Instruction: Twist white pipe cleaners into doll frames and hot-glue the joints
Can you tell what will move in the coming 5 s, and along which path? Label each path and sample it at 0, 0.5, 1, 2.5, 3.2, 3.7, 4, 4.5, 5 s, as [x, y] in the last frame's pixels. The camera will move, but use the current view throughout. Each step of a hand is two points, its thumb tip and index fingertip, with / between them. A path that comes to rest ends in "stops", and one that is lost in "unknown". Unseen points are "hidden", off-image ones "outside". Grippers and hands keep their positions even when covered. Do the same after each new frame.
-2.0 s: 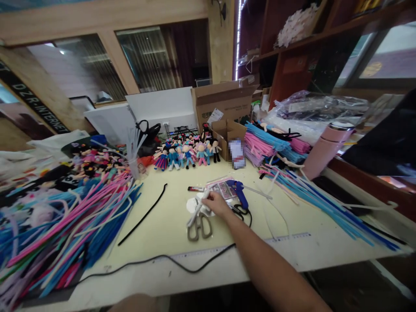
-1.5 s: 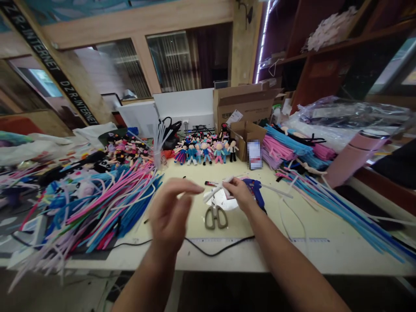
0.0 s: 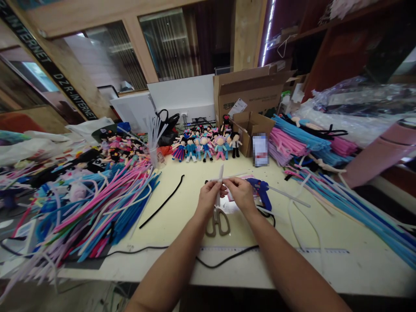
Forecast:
left hand: [221, 182]/[223, 185] [222, 182]/[222, 183] [221, 183]/[221, 186] [224, 185]/[224, 187] [224, 186]/[222, 189] [225, 188]/[227, 191] [225, 188]/[228, 192] [223, 186]/[224, 190] [224, 189]/[227, 194]

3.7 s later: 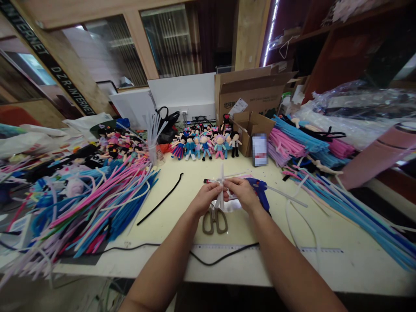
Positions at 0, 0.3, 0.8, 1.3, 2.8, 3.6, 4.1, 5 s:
left hand: [224, 186]/[226, 190] [224, 186]/[227, 190] [222, 184]/[223, 188] [223, 187]/[226, 193] [215, 182]/[217, 182] [218, 185]/[218, 185] [217, 182]/[213, 183] [215, 181]/[211, 183]
right hand: [224, 182]/[222, 184] [223, 181]/[223, 185] [224, 181]/[222, 180] [224, 184]/[221, 187] [221, 186]/[219, 186] [221, 186]/[222, 185] [219, 184]/[219, 183] [215, 187]/[217, 182]

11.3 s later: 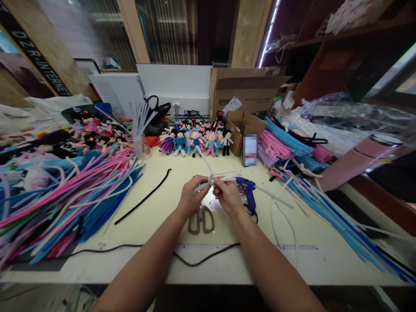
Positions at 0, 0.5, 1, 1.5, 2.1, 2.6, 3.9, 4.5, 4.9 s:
left hand: [213, 187]/[211, 183] [206, 177]/[210, 187] [212, 184]/[211, 183] [213, 186]/[209, 184] [212, 187]/[212, 181] [208, 179]/[209, 185] [199, 172]/[204, 190] [209, 184]/[209, 184] [211, 186]/[210, 181]

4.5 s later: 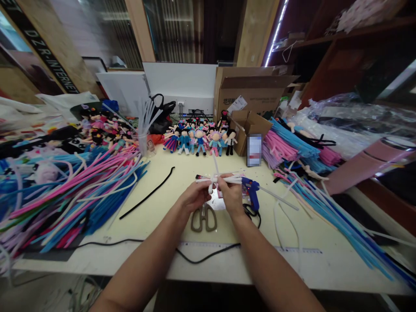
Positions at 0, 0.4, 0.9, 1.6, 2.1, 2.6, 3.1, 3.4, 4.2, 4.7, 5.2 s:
left hand: [213, 182]/[213, 183] [215, 185]/[213, 180] [216, 186]/[216, 182] [208, 175]/[213, 181] [215, 184]/[212, 180] [209, 174]/[207, 167] [242, 149]/[255, 142] [245, 146]/[255, 141] [206, 168]/[207, 180] [210, 181]/[210, 180] [211, 182]/[212, 180]

